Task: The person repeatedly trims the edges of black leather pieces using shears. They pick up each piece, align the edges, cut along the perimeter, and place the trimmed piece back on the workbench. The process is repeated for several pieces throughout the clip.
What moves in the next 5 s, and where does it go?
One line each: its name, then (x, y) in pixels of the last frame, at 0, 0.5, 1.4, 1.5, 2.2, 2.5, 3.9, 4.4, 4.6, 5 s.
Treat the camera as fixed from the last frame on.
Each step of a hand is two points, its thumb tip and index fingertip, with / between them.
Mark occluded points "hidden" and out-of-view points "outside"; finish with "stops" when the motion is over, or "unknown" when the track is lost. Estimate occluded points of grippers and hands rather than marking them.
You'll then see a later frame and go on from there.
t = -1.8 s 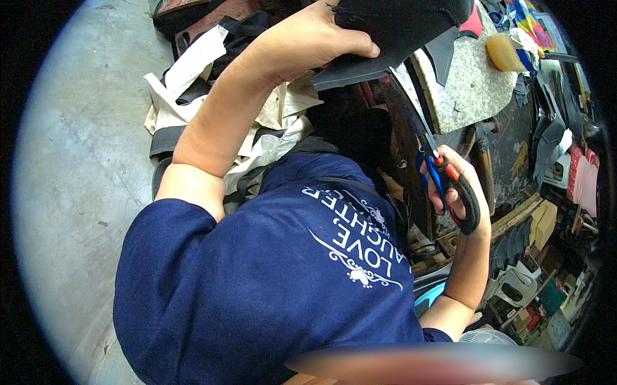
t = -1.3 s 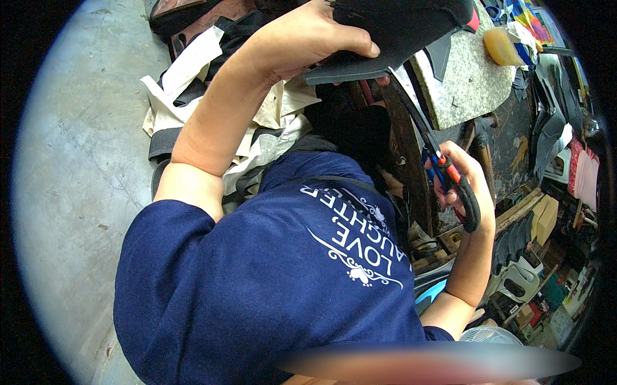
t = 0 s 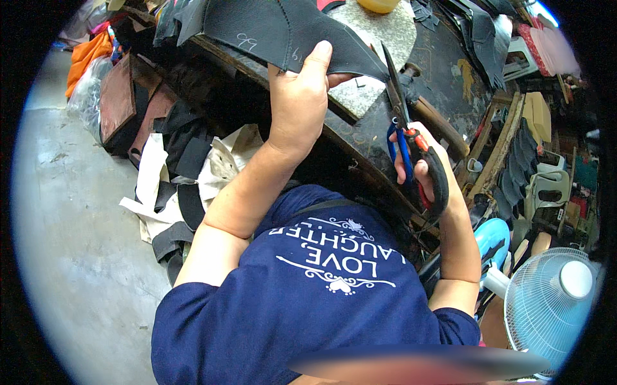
black leather shoe piece: (270, 29) (287, 26) (296, 27) (295, 27) (294, 57) (259, 73) (370, 125) (393, 112) (397, 129) (399, 136)
shears with blue and red-black handles: (407, 133) (410, 132) (418, 132) (416, 135) (460, 89) (456, 85) stops
black leather shoe piece: (287, 59) (287, 59) (287, 59) (287, 59) (287, 59) (287, 59) (281, 6) (284, 24) stops
left hand: (326, 42)/(332, 27) (338, 40)/(344, 29) (348, 46)/(349, 32) (346, 47)/(345, 33) (355, 107)/(356, 99) (300, 111)/(301, 99) (274, 10)/outside (339, 93)/(338, 76) (366, 110)/(363, 96) (349, 88)/(354, 78)
right hand: (404, 162)/(392, 135) (415, 162)/(396, 131) (422, 165)/(397, 136) (418, 164)/(398, 141) (459, 100)/(472, 97) (412, 72)/(422, 45) (414, 123)/(407, 116) (460, 115)/(453, 98) (425, 113)/(426, 86) (414, 110)/(418, 108)

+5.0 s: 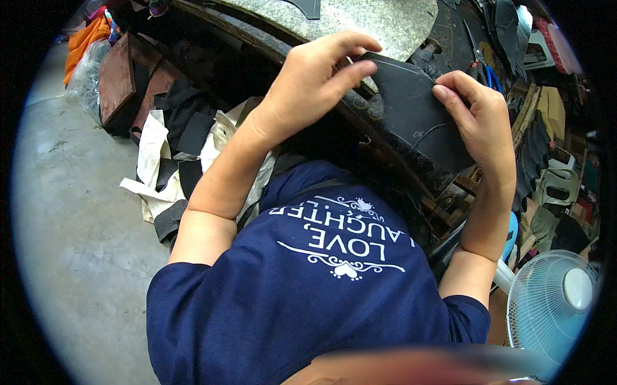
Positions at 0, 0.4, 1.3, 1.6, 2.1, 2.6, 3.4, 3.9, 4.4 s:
black leather shoe piece: (419, 116) (424, 120) (419, 134) (418, 133) (416, 138) (415, 143) (415, 149) (417, 150) (425, 135)
left hand: (366, 60)/(371, 49) (365, 82)/(375, 64) (358, 94)/(357, 84) (360, 94)/(360, 83) (374, 99)/(373, 89) (382, 101)/(385, 91) (407, 114)/(408, 106) (405, 113)/(405, 100) (394, 92)/(396, 92)
right hand: (436, 89)/(439, 87) (444, 99)/(449, 94) (439, 113)/(445, 104) (436, 113)/(442, 103) (432, 115)/(437, 105) (430, 115)/(436, 107) (428, 118)/(432, 105) (419, 114)/(428, 107) (433, 104)/(438, 101)

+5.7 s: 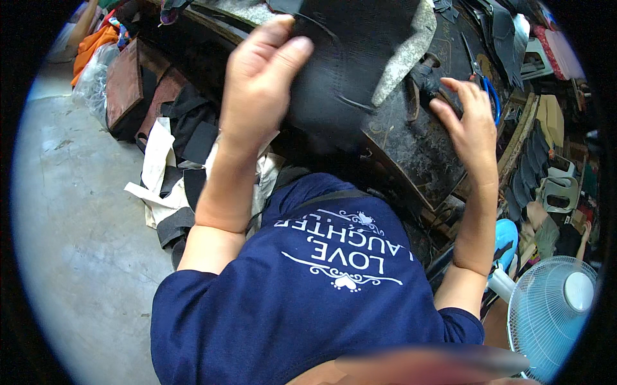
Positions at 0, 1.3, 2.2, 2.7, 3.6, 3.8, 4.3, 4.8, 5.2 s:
black leather shoe piece: (342, 67) (327, 104) (330, 100) (328, 100) (320, 60) (301, 67) (390, 125) (375, 125) (389, 129)
wooden-handled cobbler's hammer: (436, 94) (448, 59) (425, 71) (433, 60) (453, 101) stops
left hand: (307, 43)/(316, 27) (304, 73)/(318, 61) (308, 69)/(321, 58) (305, 71)/(319, 61) (229, 52)/(234, 16) (240, 66)/(214, 41) (374, 104)/(385, 82) (370, 97)/(365, 88) (383, 101)/(391, 87)
right hand: (437, 102)/(448, 84) (438, 77)/(441, 63) (421, 89)/(429, 78) (434, 72)/(439, 58) (422, 142)/(413, 96) (407, 125)/(405, 110) (430, 116)/(422, 108) (441, 109)/(458, 71) (409, 114)/(395, 107)

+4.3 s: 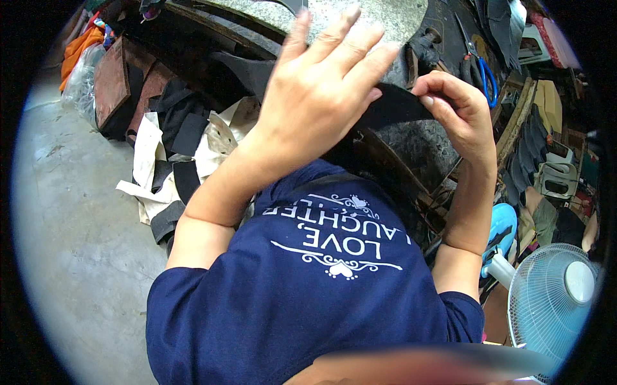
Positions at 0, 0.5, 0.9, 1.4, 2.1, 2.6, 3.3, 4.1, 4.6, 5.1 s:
black leather shoe piece: (381, 106) (365, 107) (380, 111) (373, 119) (377, 121) (379, 121) (372, 125) (373, 126) (379, 118) (331, 102)
wooden-handled cobbler's hammer: (429, 58) (429, 58) (429, 58) (429, 58) (429, 58) (429, 58) (429, 58) (429, 58) (429, 58) (436, 69)
left hand: (362, 85)/(373, 61) (358, 77)/(353, 69) (372, 81)/(380, 66) (372, 84)/(369, 78) (381, 89)/(385, 80) (394, 82)/(395, 73) (403, 78)/(402, 70) (414, 74)/(410, 65) (419, 66)/(413, 57) (322, 81)/(318, 66)
right hand: (423, 96)/(415, 88) (435, 89)/(451, 49) (400, 94)/(386, 88) (392, 101)/(382, 96) (395, 100)/(382, 97) (393, 99)/(382, 92) (386, 100)/(382, 105) (388, 100)/(383, 108) (395, 99)/(385, 102) (440, 86)/(452, 66)

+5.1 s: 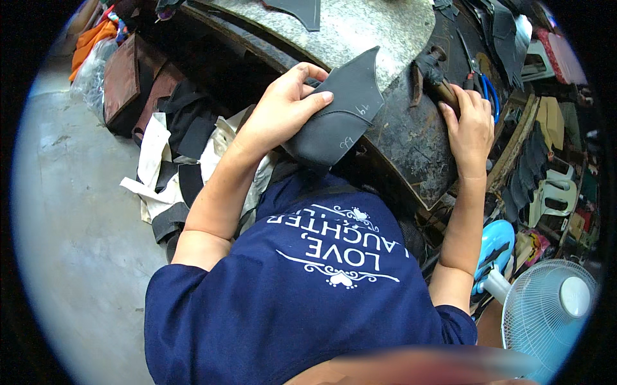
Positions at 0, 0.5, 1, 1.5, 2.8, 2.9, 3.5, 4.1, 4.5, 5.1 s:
black leather shoe piece: (337, 116) (338, 119) (346, 119) (343, 128) (347, 125) (346, 123) (357, 104) (378, 97) (504, 29) (505, 32)
wooden-handled cobbler's hammer: (441, 87) (419, 56) (444, 56) (396, 82) (407, 73) (426, 68) (433, 109) (436, 115) stops
left hand: (329, 95)/(326, 79) (332, 95)/(330, 81) (343, 94)/(344, 82) (346, 95)/(345, 85) (342, 100)/(341, 91) (341, 100)/(340, 92) (338, 92)/(340, 78) (378, 117)/(355, 91) (379, 95)/(389, 68) (398, 72)/(407, 32)
right hand: (444, 103)/(456, 84) (428, 68)/(431, 47) (445, 73)/(451, 50) (420, 90)/(425, 67) (417, 85)/(420, 67) (432, 81)/(437, 60) (437, 118)/(446, 96) (461, 101)/(462, 85) (514, 44)/(526, 48) (419, 53)/(486, 4)

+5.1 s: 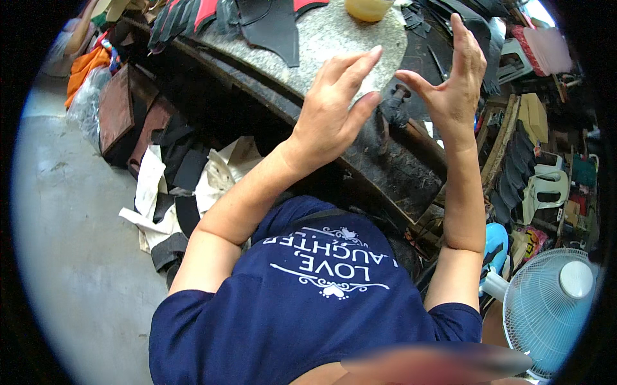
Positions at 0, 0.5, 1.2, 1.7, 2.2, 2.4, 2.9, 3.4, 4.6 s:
shears with blue and red-black handles: (440, 69) (440, 69) (440, 69) (440, 69) (440, 69) (440, 69) (451, 90) (456, 95) (413, 172)
black leather shoe piece: (270, 21) (270, 21) (273, 2) (340, 98) (332, 143) (328, 138) (324, 147) (318, 164) (307, 169)
left hand: (372, 99)/(377, 60) (331, 105)/(328, 117) (277, 25)/(238, 1) (282, 27)/(261, 11) (324, 65)/(296, 41) (324, 67)/(300, 39) (332, 78)/(332, 60) (333, 92)/(335, 72) (335, 102)/(342, 74)
right hand: (391, 77)/(450, 19) (351, 89)/(388, 27) (294, 31)/outside (390, 136)/(365, 113) (367, 195)/(364, 195) (386, 174)/(380, 166) (459, 115)/(467, 100) (467, 121)/(469, 103) (422, 201)/(417, 171)

